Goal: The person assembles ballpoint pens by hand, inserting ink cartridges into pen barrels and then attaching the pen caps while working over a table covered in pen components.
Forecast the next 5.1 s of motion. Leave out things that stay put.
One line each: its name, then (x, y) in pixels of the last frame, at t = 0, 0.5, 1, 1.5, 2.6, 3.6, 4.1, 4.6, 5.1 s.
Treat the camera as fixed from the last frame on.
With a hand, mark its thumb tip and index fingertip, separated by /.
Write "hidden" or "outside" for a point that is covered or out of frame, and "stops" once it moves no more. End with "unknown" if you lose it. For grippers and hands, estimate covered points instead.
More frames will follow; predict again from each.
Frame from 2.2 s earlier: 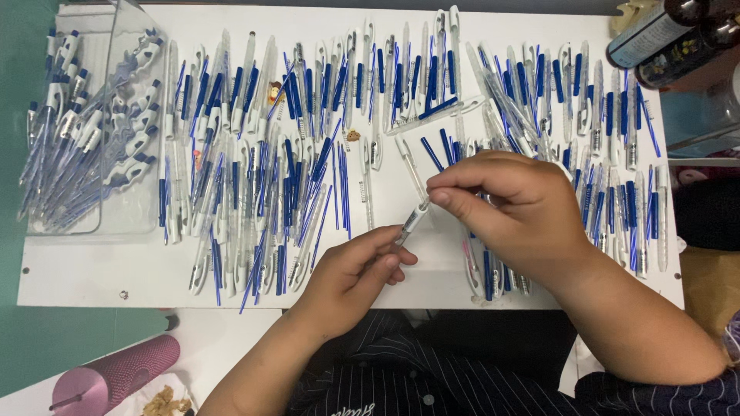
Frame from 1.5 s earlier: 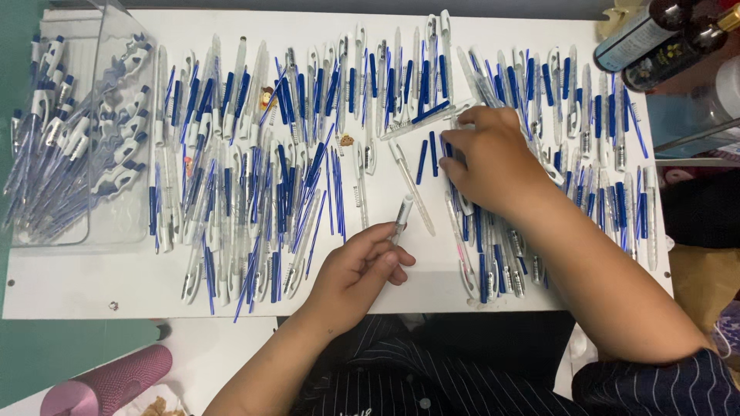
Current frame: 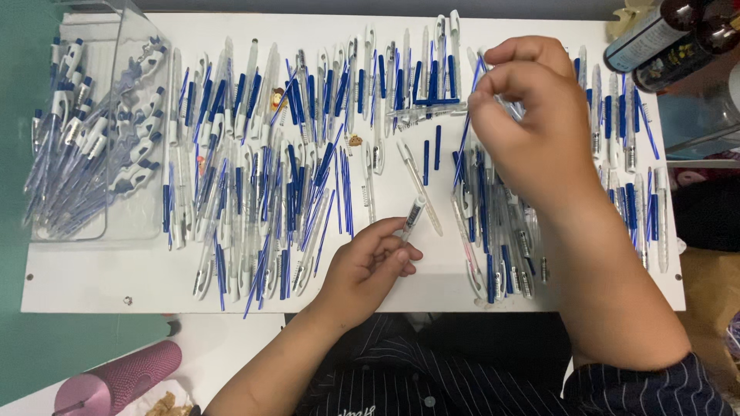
clear pen barrel with white clip: (408, 226) (412, 230) (406, 227) (407, 226) (411, 238) (405, 235) (375, 230) outside (42, 152)
thin blue ink refill: (468, 121) (451, 142) (404, 234) (406, 234) (405, 245) (402, 241) (375, 237) outside hidden
blue pen plunger cap: (425, 162) (425, 162) (425, 162) (420, 175) (454, 201) (419, 209) (387, 203) outside (50, 105)
left hand: (404, 258)/(406, 225) (406, 260)/(409, 229) (400, 254)/(405, 225) (402, 255)/(406, 225) (410, 263)/(405, 239) (406, 258)/(398, 248) (373, 263)/(378, 227) outside (378, 201)/(360, 195)
right hand: (483, 97)/(476, 109) (468, 122)/(466, 127) (453, 148)/(446, 140) (427, 165)/(431, 152) (479, 195)/(491, 179) (427, 226)/(417, 194) (513, 239)/(496, 194) (610, 176)/(610, 157) (528, 196)/(529, 173)

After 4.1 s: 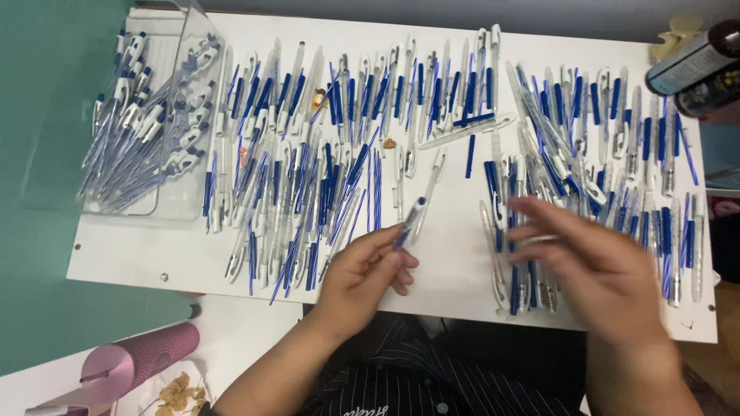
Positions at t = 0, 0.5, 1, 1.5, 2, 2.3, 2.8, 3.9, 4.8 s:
clear pen barrel with white clip: (406, 229) (35, 100) (111, 129) stops
thin blue ink refill: (402, 237) (32, 112) hidden hidden hidden hidden hidden hidden hidden
blue pen plunger cap: (420, 203) (42, 30) (116, 89) stops
clear pen barrel with white clip: (398, 185) (398, 185) (398, 185) (404, 171) (441, 179) (449, 176) (449, 179) (447, 182) (464, 183)
left hand: (398, 262)/(406, 227) (48, 127)/(9, 93) (407, 203)/(389, 196) (393, 197)/(388, 193) (424, 203)/(426, 189) (426, 204)/(432, 190) (428, 205)/(433, 192) (429, 208)/(433, 195) (439, 210)/(447, 188)
right hand: (544, 248)/(529, 203) (646, 196)/(647, 177) (559, 209)/(561, 186) (548, 183)/(545, 170) (507, 173)/(510, 156) (512, 179)/(516, 153) (520, 170)/(514, 160) (515, 173)/(514, 155) (489, 166)/(496, 164)

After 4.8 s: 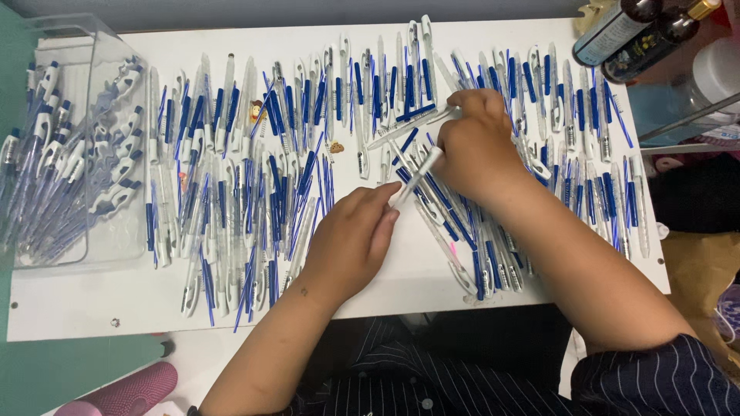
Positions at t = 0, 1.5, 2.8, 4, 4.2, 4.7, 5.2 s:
clear pen barrel with white clip: (414, 179) (405, 184) (386, 203) (361, 217) (269, 197) (259, 190) (301, 199)
thin blue ink refill: hidden (457, 120) (384, 204) (361, 218) (436, 146) hidden hidden
left hand: (392, 211)/(398, 187) (383, 215)/(393, 197) (351, 220)/(369, 202) (332, 232)/(335, 219) (252, 216)/(231, 206) (233, 219)/(228, 213) (270, 225)/(275, 205)
right hand: (440, 158)/(446, 154) (466, 116)/(468, 119) (423, 171)/(408, 187) (412, 215)/(398, 209) (463, 149)/(458, 142) (604, 68)/(611, 83) (401, 195)/(391, 201)

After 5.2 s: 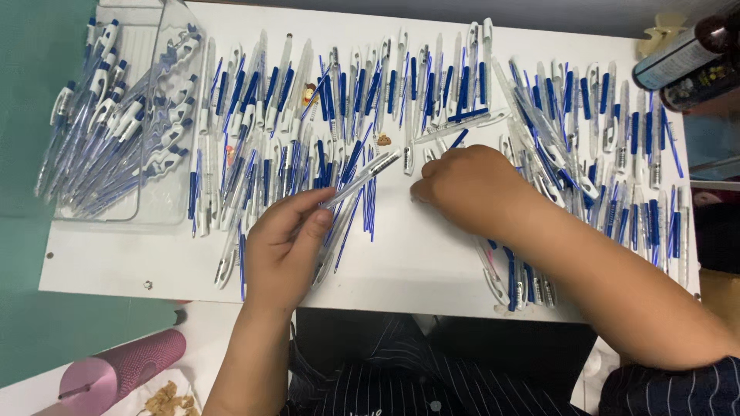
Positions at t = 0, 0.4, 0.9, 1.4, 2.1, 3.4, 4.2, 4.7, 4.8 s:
clear pen barrel with white clip: (355, 184) (377, 192) (417, 222) (422, 218) (431, 230) (406, 223) (409, 226) (417, 206) (419, 205)
thin blue ink refill: hidden hidden hidden (557, 215) (573, 201) (399, 233) (403, 233) (402, 213) (403, 212)
small metal spring: (414, 194) (440, 196) (496, 199) (444, 208) (448, 220) hidden hidden hidden hidden
blue pen plunger cap: (457, 141) (457, 141) (457, 141) (457, 141) (457, 141) (457, 141) (489, 135) (515, 131) (515, 159)
left hand: (323, 206)/(328, 187) (345, 221)/(354, 201) (377, 242)/(391, 225) (386, 239)/(399, 222) (398, 248)/(412, 235) (380, 240)/(399, 234) (386, 243)/(393, 240) (391, 227)/(388, 217) (392, 227)/(388, 215)
right hand: (448, 193)/(435, 198) (443, 171)/(434, 166) (489, 207)/(488, 189) (625, 169)/(564, 95) outside/(732, 170) (531, 239)/(563, 90) (461, 144)/(455, 136) (531, 138)/(520, 123) (537, 165)/(524, 151)

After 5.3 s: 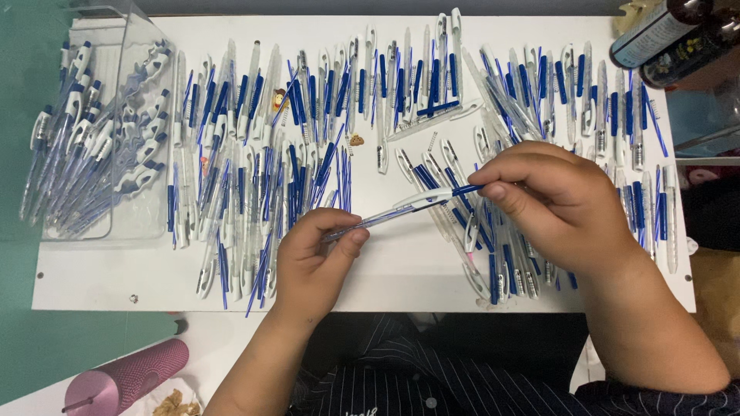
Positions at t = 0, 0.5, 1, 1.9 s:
clear pen barrel with white clip: (391, 214) (407, 226) (407, 228) (414, 241)
thin blue ink refill: (377, 218) (390, 230) (391, 233) (394, 244)
blue pen plunger cap: (467, 190) (468, 212) (487, 211) (512, 233)
left hand: (361, 234)/(355, 223) (377, 243)/(381, 226) (378, 246)/(383, 229) (377, 254)/(380, 237)
right hand: (488, 188)/(477, 178) (481, 222)/(458, 196) (510, 215)/(487, 184) (538, 238)/(548, 225)

